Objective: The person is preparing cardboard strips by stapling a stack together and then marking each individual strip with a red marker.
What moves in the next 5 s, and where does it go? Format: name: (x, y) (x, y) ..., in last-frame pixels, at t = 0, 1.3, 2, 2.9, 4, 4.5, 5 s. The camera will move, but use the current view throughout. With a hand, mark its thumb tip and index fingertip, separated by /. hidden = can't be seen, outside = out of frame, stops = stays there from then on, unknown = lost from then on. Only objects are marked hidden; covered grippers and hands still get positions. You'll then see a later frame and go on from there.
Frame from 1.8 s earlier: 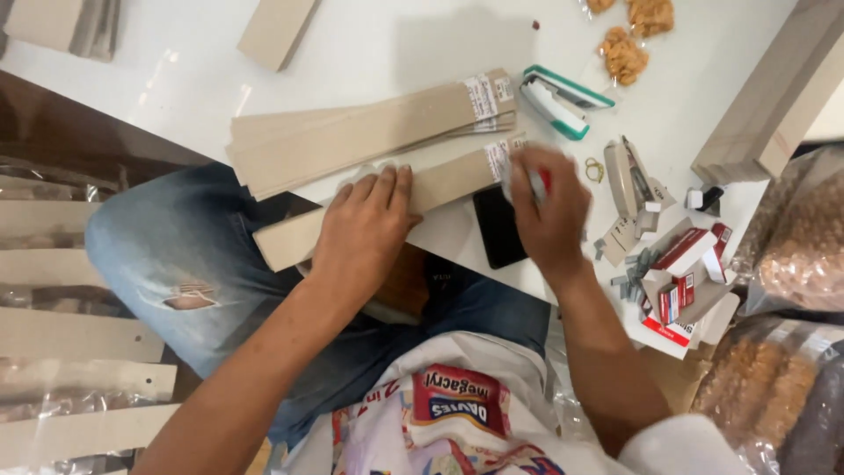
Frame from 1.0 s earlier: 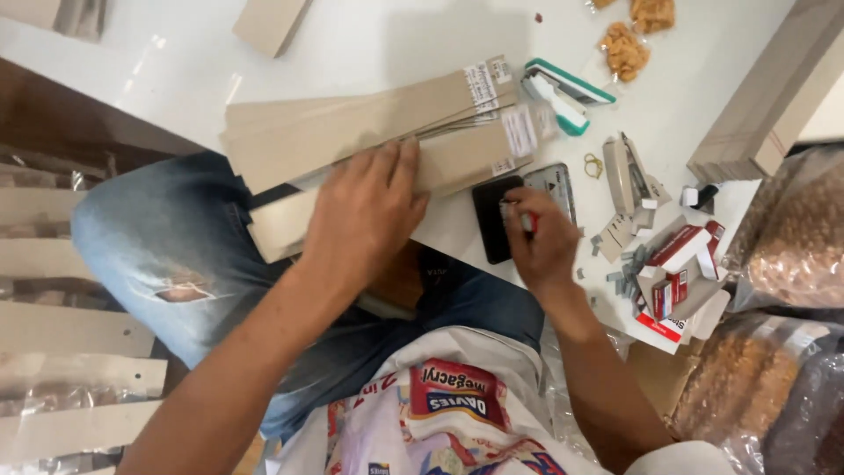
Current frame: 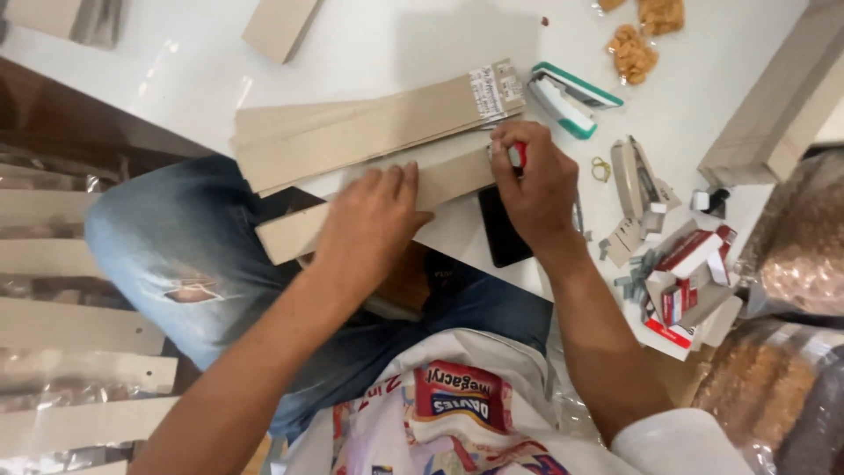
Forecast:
small red stamp marker: (516, 156) (512, 156) (516, 155) (546, 191) (521, 158) (539, 213) (545, 223)
left hand: (419, 210)/(414, 159) (425, 206)/(418, 157) (428, 210)/(420, 158) (423, 213)/(412, 163) (420, 215)/(406, 168) (419, 177)/(403, 126) (422, 211)/(410, 165)
right hand: (497, 141)/(510, 146) (494, 145)/(505, 148) (501, 139)/(514, 142) (517, 172)/(529, 177) (503, 141)/(512, 147) (512, 193)/(522, 197) (516, 202)/(528, 206)

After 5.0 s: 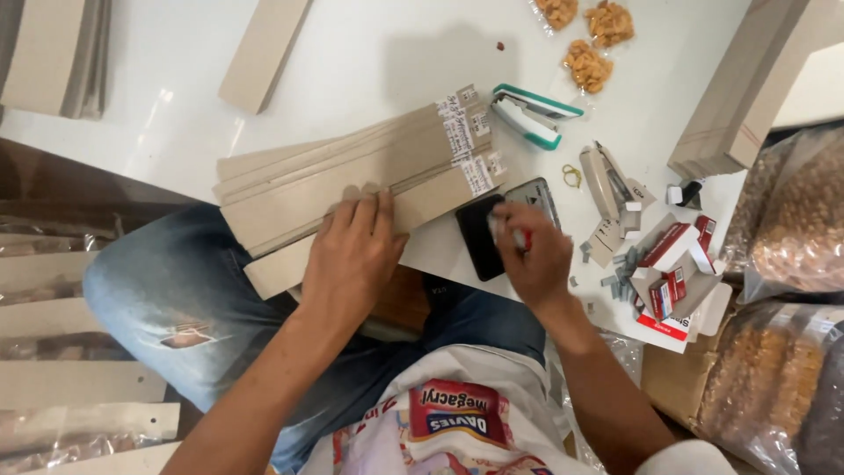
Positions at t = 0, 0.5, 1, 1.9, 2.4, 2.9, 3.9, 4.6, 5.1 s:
small red stamp marker: (520, 237) (494, 178) (487, 186) (486, 181) (481, 187) (502, 232) (485, 178) (508, 238) (490, 188)
left hand: (402, 237)/(384, 196) (399, 238)/(383, 199) (401, 219)/(382, 173) (399, 238)/(381, 200) (401, 222)/(380, 177) (387, 206)/(365, 158) (401, 236)/(381, 196) (394, 197)/(369, 146) (398, 238)/(379, 201)
right hand: (490, 220)/(501, 223) (471, 171)/(482, 175) (464, 178)/(474, 183) (468, 175)/(477, 177) (462, 179)/(471, 184) (482, 219)/(491, 224) (461, 170)/(473, 175) (490, 223)/(498, 227) (472, 179)/(481, 181)

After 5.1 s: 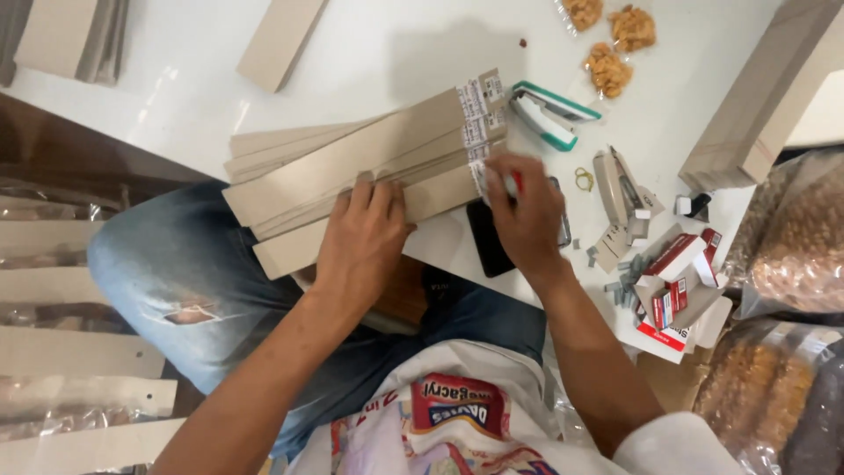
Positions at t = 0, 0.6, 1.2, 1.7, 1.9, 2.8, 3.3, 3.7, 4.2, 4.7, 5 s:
small red stamp marker: (512, 183) (496, 173) (507, 186) (531, 245) (540, 247) (544, 259) (528, 226) (543, 224) (504, 191) (522, 221) (517, 196)
neat stack of cardboard strips: (382, 212) (384, 211) (386, 213) (390, 218) (396, 222) (404, 224) (398, 227) stops
left hand: (413, 228)/(397, 190) (412, 228)/(399, 187) (418, 209)/(403, 158) (416, 229)/(405, 190) (419, 236)/(411, 196) (430, 236)/(420, 195) (430, 204)/(419, 154) (423, 239)/(410, 197) (424, 232)/(411, 190) (413, 198)/(395, 143) (420, 238)/(407, 198)
right hand: (494, 173)/(503, 176) (476, 164)/(487, 167) (482, 175)/(490, 180) (511, 228)/(523, 233) (519, 230)/(530, 236) (524, 239)/(534, 245) (508, 208)/(517, 211) (519, 205)/(527, 205) (487, 180)/(495, 181) (504, 209)/(512, 212) (501, 187)/(509, 188)

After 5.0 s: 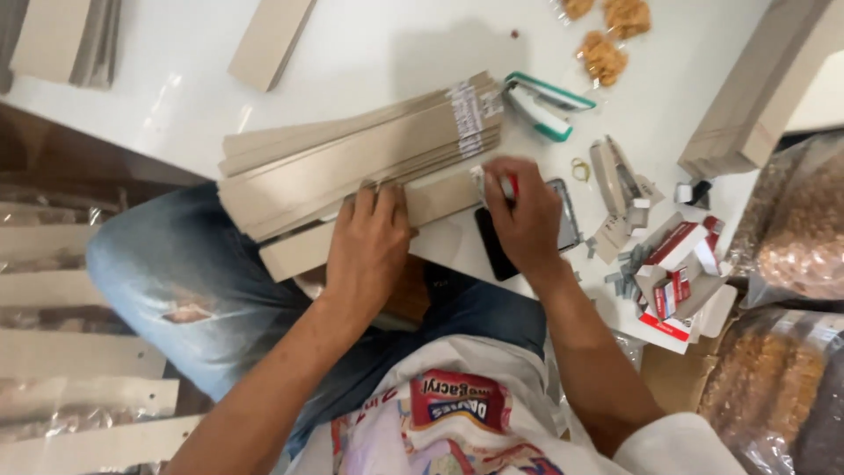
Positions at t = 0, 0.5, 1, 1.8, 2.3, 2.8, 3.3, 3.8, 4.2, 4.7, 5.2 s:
small red stamp marker: (508, 186) (496, 186) (518, 231) (516, 218) (526, 239) (499, 183) (499, 188) (523, 234) (527, 239) (516, 213) (531, 217)
fanned pile of cardboard strips: (360, 153) (360, 153) (360, 153) (360, 153) (360, 153) (360, 153) (357, 155) (359, 131) stops
left hand: (413, 232)/(398, 192) (421, 217)/(401, 165) (411, 199)/(389, 155) (416, 199)/(401, 147) (418, 227)/(400, 190) (404, 234)/(395, 200) (404, 196)/(397, 144) (391, 158)/(385, 100) (417, 222)/(399, 190) (396, 170)/(373, 120) (409, 229)/(398, 187)
right hand: (492, 177)/(499, 178) (482, 175)/(490, 179) (502, 215)/(509, 220) (496, 202)/(504, 205) (508, 220)/(517, 225) (486, 176)/(493, 178) (478, 177)/(487, 181) (506, 218)/(512, 217) (513, 222)/(523, 230) (495, 199)/(504, 204) (505, 200)/(514, 202)

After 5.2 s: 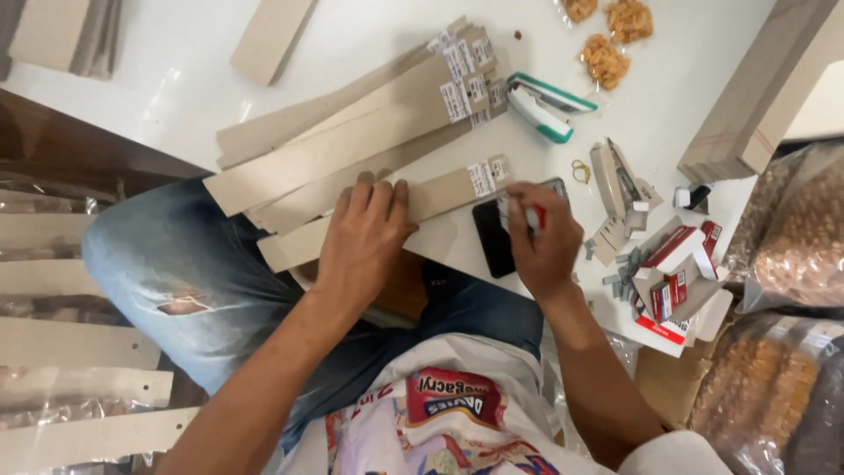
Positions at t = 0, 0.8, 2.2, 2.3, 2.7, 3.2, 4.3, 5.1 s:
small red stamp marker: (533, 218) (536, 223) (509, 189) (532, 209) (523, 233) (488, 174) (490, 175) (483, 173)
left hand: (411, 227)/(401, 185) (407, 228)/(398, 188) (413, 226)/(404, 186) (412, 222)/(401, 185) (417, 199)/(403, 153) (389, 161)/(393, 116) (411, 211)/(402, 170) (404, 181)/(384, 125)
right hand: (508, 199)/(517, 202) (510, 206)/(518, 209) (492, 174)/(500, 178) (509, 197)/(518, 201) (505, 217)/(512, 223) (474, 162)/(481, 167) (477, 163)/(484, 168) (476, 164)/(481, 159)

